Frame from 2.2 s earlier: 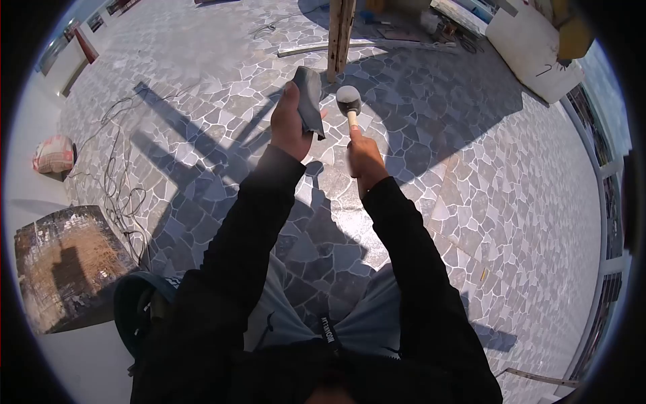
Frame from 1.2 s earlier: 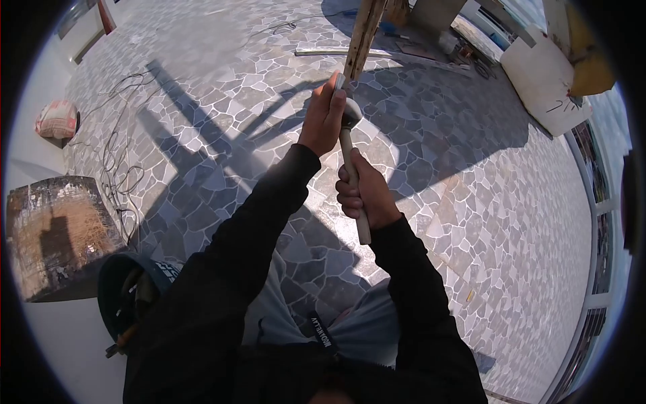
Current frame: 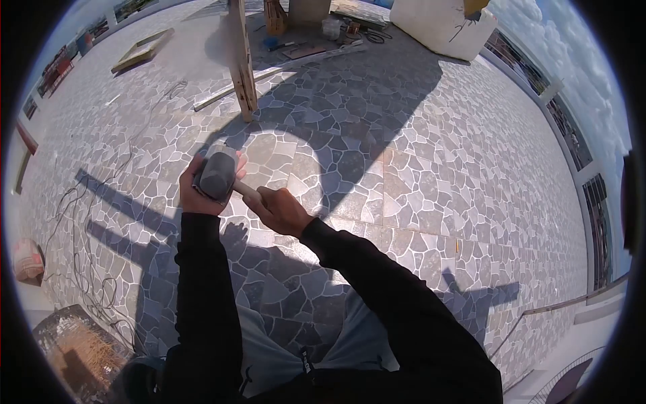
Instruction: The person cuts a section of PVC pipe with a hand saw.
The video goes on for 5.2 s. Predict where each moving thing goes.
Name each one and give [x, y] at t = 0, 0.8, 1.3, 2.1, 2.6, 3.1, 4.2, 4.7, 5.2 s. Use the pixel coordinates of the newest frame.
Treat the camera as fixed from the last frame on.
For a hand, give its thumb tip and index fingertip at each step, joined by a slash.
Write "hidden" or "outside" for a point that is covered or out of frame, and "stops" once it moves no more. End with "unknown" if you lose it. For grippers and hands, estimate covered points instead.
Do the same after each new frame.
rubber mallet with wooden handle: [236, 184] [246, 184] [242, 179] [286, 175] [253, 181] [334, 180] [401, 193] [412, 218] [415, 240]
dark gray sandpaper sheet: [205, 172] [239, 150] [234, 154] [245, 152] [252, 150] [295, 201] [366, 204] [389, 235] [385, 240]
left hand: [197, 155]/[229, 151] [214, 153]/[241, 140] [221, 147]/[245, 135] [304, 130]/[310, 120] [261, 145]/[268, 130] [304, 165]/[329, 147] [371, 164]/[386, 155] [385, 203]/[392, 186] [382, 214]/[400, 208]
right hand: [247, 198]/[262, 208] [265, 198]/[270, 199] [262, 198]/[266, 200] [308, 184]/[310, 183] [279, 199]/[283, 198] [356, 210]/[360, 210] [465, 210]/[461, 215] [448, 244]/[453, 244] [454, 291]/[454, 288]

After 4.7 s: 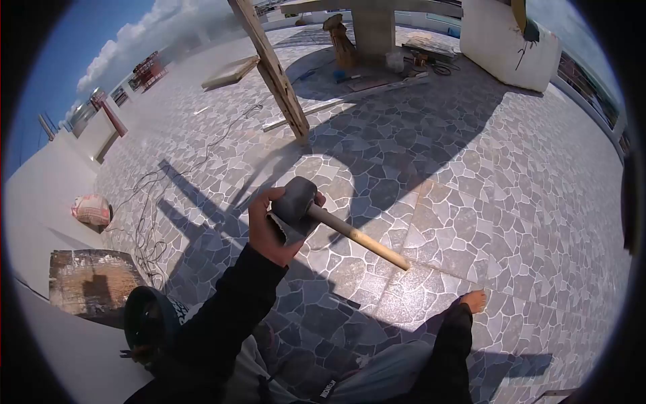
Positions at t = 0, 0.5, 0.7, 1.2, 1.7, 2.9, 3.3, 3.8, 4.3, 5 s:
rubber mallet with wooden handle: [323, 216] [355, 250] [325, 245] [300, 223] [307, 233] [350, 239] [363, 234] [349, 233] [349, 244] [364, 231]
dark gray sandpaper sheet: [290, 222] [326, 242] [304, 235] [280, 220] [282, 217] [313, 227] [317, 227] [304, 223] [317, 223] [327, 224]
left hand: [275, 190]/[309, 186] [321, 216]/[347, 216] [299, 210]/[317, 211] [270, 197]/[289, 194] [279, 184]/[309, 185] [304, 196]/[330, 196] [309, 199]/[338, 204] [303, 195]/[332, 194] [305, 199]/[333, 191] [310, 205]/[335, 200]
right hand: [474, 292]/[480, 292] [459, 345]/[463, 342] [435, 313]/[436, 313] [317, 212]/[329, 212] [317, 255]/[330, 268] [342, 258]/[350, 268] [363, 246]/[366, 251] [356, 248]/[359, 252] [331, 255]/[334, 261] [351, 241]/[352, 252]

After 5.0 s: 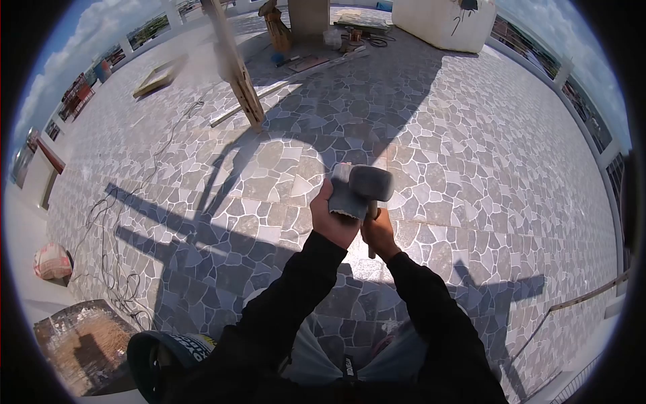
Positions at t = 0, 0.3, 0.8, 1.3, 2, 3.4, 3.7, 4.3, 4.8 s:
rubber mallet with wooden handle: [371, 197] [369, 197] [381, 201] [363, 206] [355, 213] [353, 216] [357, 203] [373, 178] [340, 215]
dark gray sandpaper sheet: [344, 195] [344, 192] [350, 196] [338, 194] [331, 187] [325, 183] [326, 194] [306, 176] [309, 171]
left hand: [325, 179]/[345, 170] [322, 175]/[343, 162] [334, 171]/[357, 158] [320, 175]/[344, 161] [315, 165]/[337, 149] [304, 165]/[331, 151] [312, 168]/[338, 161] [283, 159]/[298, 148] [288, 157]/[304, 141]
right hand: [362, 209]/[364, 220] [360, 212]/[360, 222] [364, 215]/[364, 227] [352, 220]/[351, 230] [337, 237]/[339, 249] [346, 223]/[348, 221] [361, 204]/[368, 211] [367, 197]/[370, 207] [349, 221]/[345, 247]

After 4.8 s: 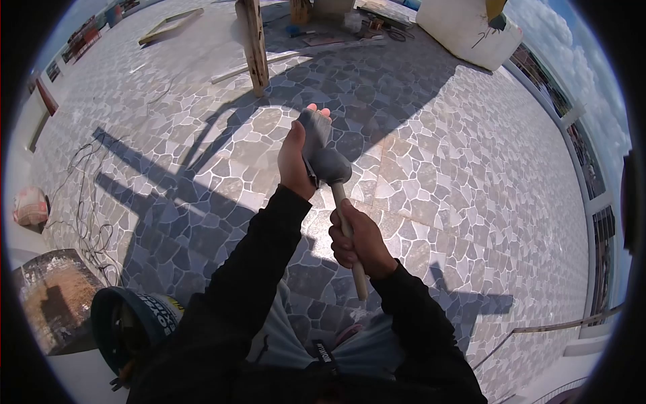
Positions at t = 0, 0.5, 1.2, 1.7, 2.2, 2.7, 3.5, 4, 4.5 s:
rubber mallet with wooden handle: [338, 190] [349, 185] [351, 177] [346, 174] [340, 177] [337, 174] [335, 184] [341, 165] [322, 181]
dark gray sandpaper sheet: [314, 139] [328, 148] [327, 154] [317, 152] [311, 153] [306, 151] [313, 145] [312, 158] [295, 132]
left hand: [296, 119]/[314, 108] [311, 130]/[335, 119] [308, 131]/[333, 120] [301, 130]/[324, 115] [298, 138]/[319, 126] [291, 132]/[315, 121] [298, 133]/[321, 124] [318, 159]/[320, 153] [277, 123]/[297, 113]
right hand: [346, 198]/[337, 224] [352, 196]/[346, 223] [355, 191]/[347, 210] [345, 191]/[343, 206] [334, 196]/[340, 200] [330, 190]/[328, 205] [337, 199]/[333, 219] [343, 179]/[348, 185] [328, 195]/[312, 209]

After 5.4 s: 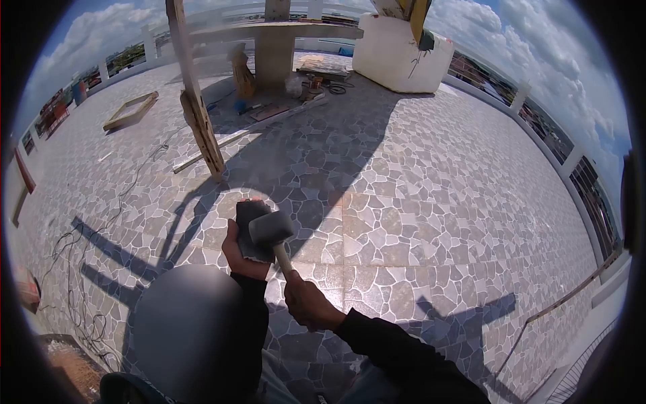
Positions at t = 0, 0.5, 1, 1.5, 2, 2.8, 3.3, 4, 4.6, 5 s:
rubber mallet with wooden handle: [280, 250] [286, 252] [280, 257] [286, 241] [305, 259] [305, 247] [300, 258] [296, 262] [315, 241] [310, 245]
dark gray sandpaper sheet: [249, 228] [255, 226] [248, 227] [254, 236] [265, 238] [272, 241] [266, 236] [265, 235] [283, 242] [283, 249]
left hand: [230, 218]/[249, 200] [237, 213]/[252, 195] [229, 218]/[248, 199] [242, 225]/[258, 207] [246, 219]/[268, 201] [249, 220]/[271, 203] [248, 223]/[268, 209] [245, 219]/[267, 206] [259, 224]/[280, 210] [264, 228]/[282, 219]
right hand: [292, 273]/[295, 302] [298, 272]/[299, 306] [287, 276]/[296, 309] [291, 259]/[294, 280] [284, 279]/[289, 285] [288, 270]/[287, 279] [292, 274]/[296, 279] [292, 276]/[299, 280] [307, 256]/[314, 263] [313, 253]/[319, 257]

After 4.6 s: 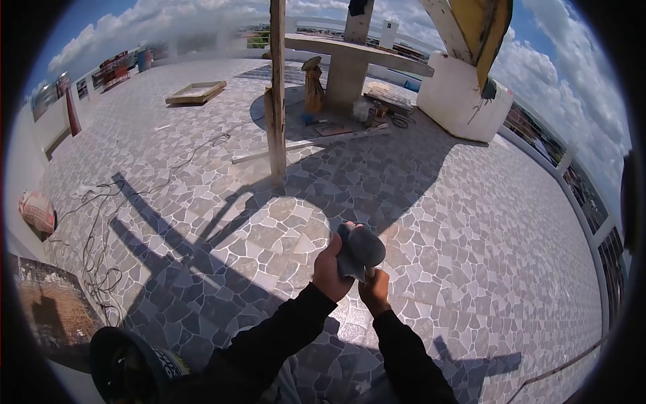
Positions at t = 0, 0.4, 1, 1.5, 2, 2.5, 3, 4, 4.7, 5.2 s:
rubber mallet with wooden handle: [368, 260] [362, 262] [385, 244] [375, 252] [370, 254] [358, 259] [366, 256] [362, 259] [370, 266] [367, 269]
dark gray sandpaper sheet: [347, 252] [344, 259] [324, 242] [350, 246] [345, 245] [337, 240] [343, 250] [345, 241] [347, 260] [343, 265]
left hand: [331, 232]/[351, 224] [332, 236]/[350, 232] [317, 216]/[324, 202] [339, 225]/[348, 212] [336, 224]/[348, 211] [324, 220]/[344, 211] [330, 225]/[348, 214] [337, 227]/[351, 214] [348, 237]/[360, 240] [355, 250]/[356, 244]
right hand: [358, 272]/[362, 279] [364, 270]/[368, 275] [373, 269]/[376, 279] [366, 280]/[371, 291] [360, 285]/[364, 296] [353, 293]/[361, 301] [358, 286]/[362, 294] [351, 289]/[356, 296] [381, 280]/[383, 281] [381, 284]/[382, 283]

